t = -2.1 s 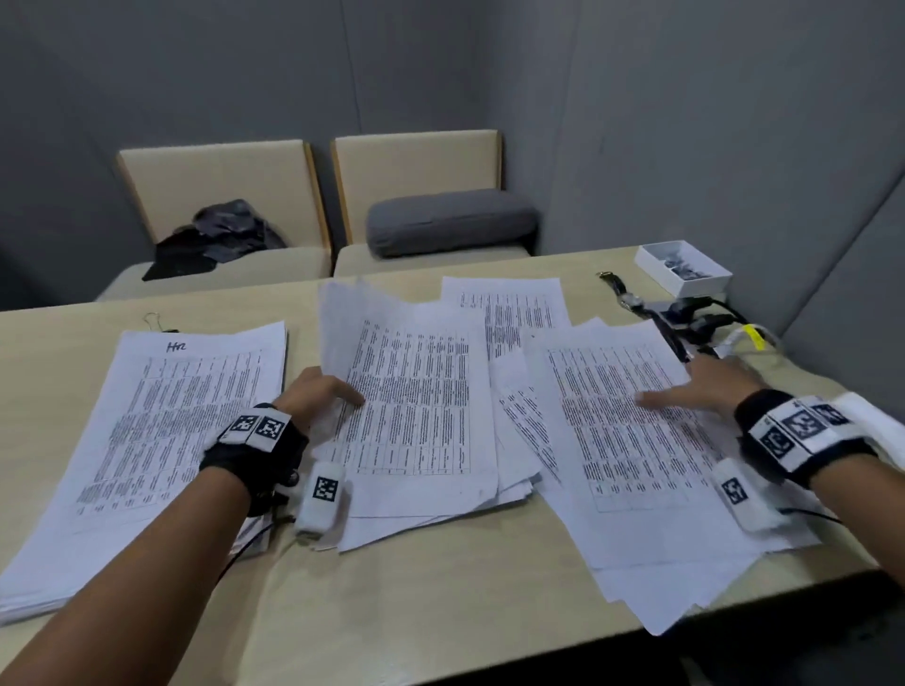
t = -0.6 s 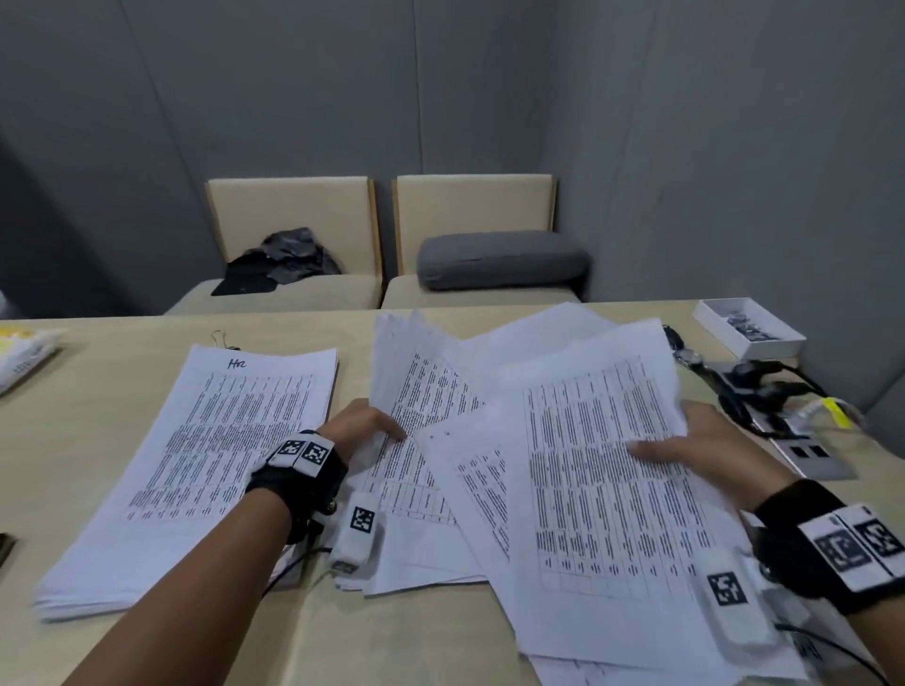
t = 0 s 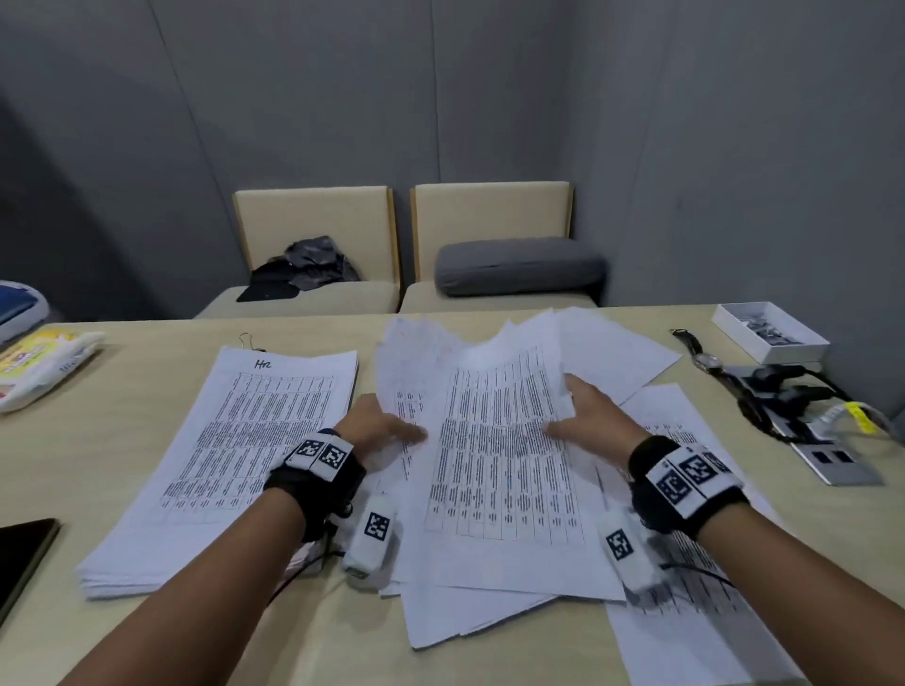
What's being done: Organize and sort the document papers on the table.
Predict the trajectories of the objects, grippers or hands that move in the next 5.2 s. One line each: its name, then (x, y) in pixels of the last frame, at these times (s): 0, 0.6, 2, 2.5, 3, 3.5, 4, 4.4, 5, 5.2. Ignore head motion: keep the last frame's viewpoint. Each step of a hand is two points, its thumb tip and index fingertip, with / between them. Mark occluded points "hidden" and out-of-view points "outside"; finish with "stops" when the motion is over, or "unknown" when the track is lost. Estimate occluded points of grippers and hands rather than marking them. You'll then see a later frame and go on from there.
stack of printed papers: (460, 467) (449, 253) (498, 262) (434, 294) (399, 398) (441, 370) (521, 398) (477, 429) (461, 452) (458, 438)
printed sheet marked Task List: (608, 354) (585, 359) (585, 359) (585, 359) (561, 366) (602, 266) (541, 407) (489, 433) (465, 456) (461, 441)
printed sheet marked HR: (693, 566) (693, 566) (693, 566) (693, 566) (693, 566) (693, 566) (693, 566) (693, 566) (708, 558) (684, 525)
left hand: (432, 438)/(422, 425) (369, 298)/(362, 261) (440, 266)/(440, 227) (376, 332)/(369, 353) (344, 397)/(333, 400) (393, 377)/(386, 376) (450, 351)/(466, 363) (428, 401)/(420, 395) (412, 423)/(399, 413) (411, 411)/(401, 404)
right hand: (532, 426)/(545, 384) (537, 306)/(546, 256) (536, 284)/(561, 255) (565, 419)/(557, 370) (572, 407)/(579, 417) (670, 215)/(694, 248) (607, 323)/(609, 329) (596, 375)/(614, 355) (607, 462)/(594, 410) (600, 421)/(599, 399)

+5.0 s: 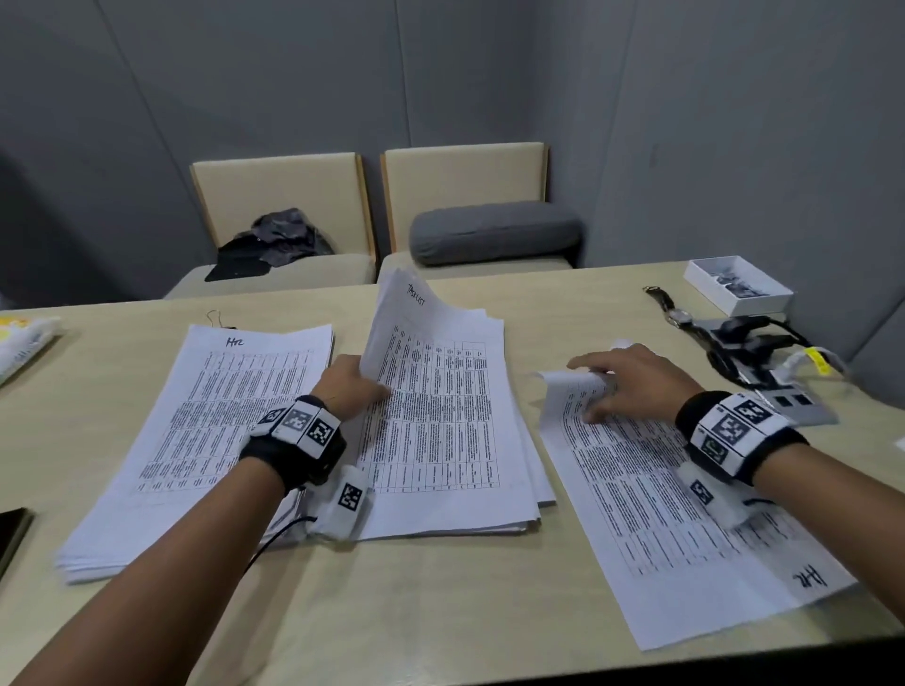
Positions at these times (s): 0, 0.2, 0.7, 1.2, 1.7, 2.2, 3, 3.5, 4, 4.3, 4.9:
stack of printed papers: (441, 417) (438, 403) (476, 403) (469, 219) (477, 273) (490, 295) (499, 325) (487, 322) (487, 323) (460, 315) (222, 410)
printed sheet marked Task List: (441, 417) (438, 403) (473, 301) hidden hidden hidden hidden hidden hidden hidden hidden
printed sheet marked HR: (672, 495) (645, 463) (535, 461) hidden hidden hidden hidden hidden hidden hidden hidden
left hand: (391, 392)/(377, 382) (389, 379)/(379, 373) (467, 347)/(469, 366) (409, 244)/(402, 226) (417, 238)/(394, 197) (461, 267)/(450, 260) (406, 314)/(397, 298) (402, 299)/(393, 284) (393, 326)/(381, 302) (395, 275)/(386, 245) (164, 435)/(126, 451)
right hand: (583, 418)/(569, 368) (574, 378)/(574, 357) (472, 351)/(519, 284) (524, 210)/(535, 191) (532, 203)/(541, 181) (490, 244)/(470, 165) (602, 313)/(608, 286) (577, 299)/(582, 272) (565, 338)/(571, 311) (542, 289)/(554, 266) (327, 363)/(362, 331)

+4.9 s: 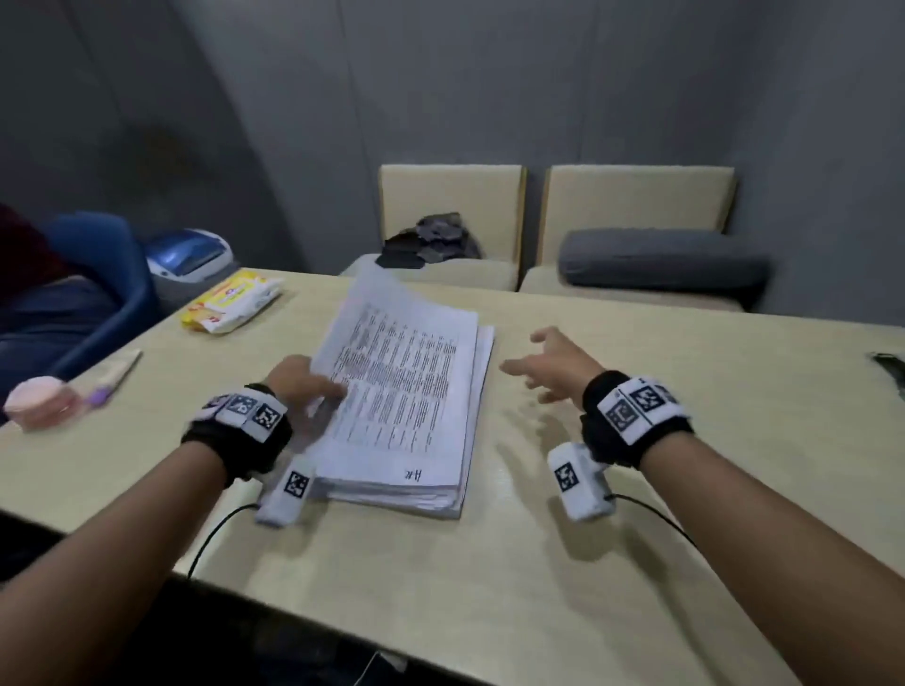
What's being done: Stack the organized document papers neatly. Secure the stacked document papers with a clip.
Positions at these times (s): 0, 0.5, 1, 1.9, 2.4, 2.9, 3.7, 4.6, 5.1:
stack of printed papers: (399, 382) (425, 404) (570, 327) (730, 322) (735, 338) (711, 301) (687, 378) (628, 436) (634, 456)
thick paper stack marked HR: (424, 495) (417, 511) (563, 506) hidden hidden hidden hidden hidden hidden
left hand: (356, 392)/(326, 397) (373, 413)/(347, 419) (493, 364)/(469, 356) (655, 356)/(639, 346) (627, 316)/(606, 314) (589, 269)/(583, 239) (581, 251)/(588, 250) (531, 342)/(525, 353) (397, 318)/(396, 299)
right hand: (500, 361)/(531, 338) (468, 401)/(491, 398) (591, 367)/(618, 352) (713, 385)/(731, 360) (862, 265)/(846, 221) (869, 306)/(903, 261) (822, 363)/(834, 320) (677, 413)/(671, 397) (681, 441)/(674, 421)

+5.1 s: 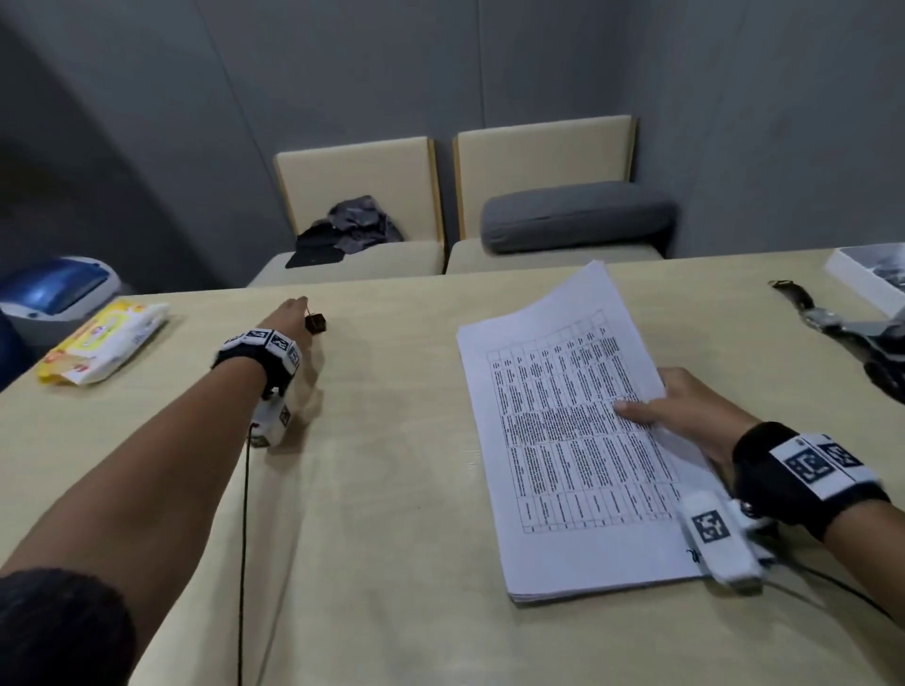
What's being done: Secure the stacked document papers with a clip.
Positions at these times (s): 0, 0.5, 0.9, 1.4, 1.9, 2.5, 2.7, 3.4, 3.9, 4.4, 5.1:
stack of printed papers: (573, 431) (573, 433) (564, 426) (578, 431) (580, 470) (583, 469) (581, 469) (581, 469) (585, 468) (577, 468) (585, 467)
black binder clip: (315, 322) (363, 338) (513, 309) (548, 284) (552, 274) (584, 290) (591, 289) (593, 282) (600, 289) (615, 295) (614, 301)
left hand: (306, 327)/(303, 306) (352, 312)/(347, 317) (480, 279)/(465, 294) (496, 246)/(500, 270) (503, 255)/(501, 270) (521, 237)/(508, 277) (530, 221)/(513, 268) (545, 209)/(517, 255) (542, 216)/(515, 262) (553, 232)/(524, 267) (571, 240)/(536, 277)
right hand: (614, 408)/(606, 387) (613, 406)/(605, 387) (616, 409)/(608, 389) (615, 408)/(614, 389) (625, 434)/(616, 405) (627, 435)/(619, 411) (628, 435)/(623, 410) (625, 434)/(616, 405) (648, 444)/(615, 401) (626, 439)/(613, 407) (640, 437)/(611, 400)

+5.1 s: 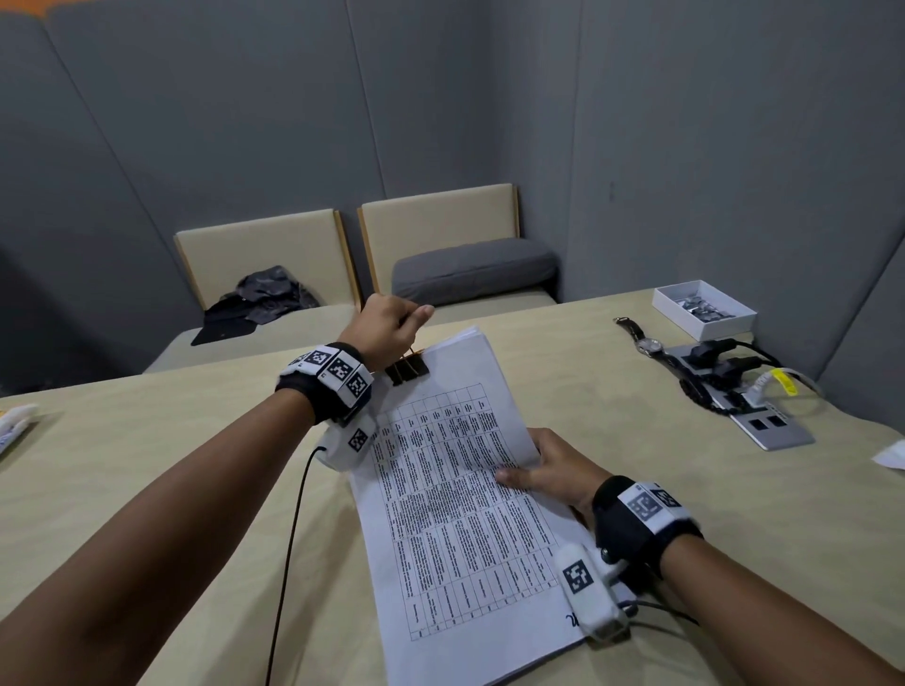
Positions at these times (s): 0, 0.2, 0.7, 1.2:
stack of printed papers: (455, 506) (456, 508) (498, 498) (567, 382)
black binder clip: (407, 368) (405, 369) (455, 383) (526, 311)
left hand: (427, 306)/(403, 340) (427, 310)/(414, 344) (401, 396)/(393, 383) (445, 420)/(443, 386)
right hand: (489, 471)/(479, 441) (488, 471)/(482, 443) (549, 449)/(544, 414) (613, 354)/(601, 351)

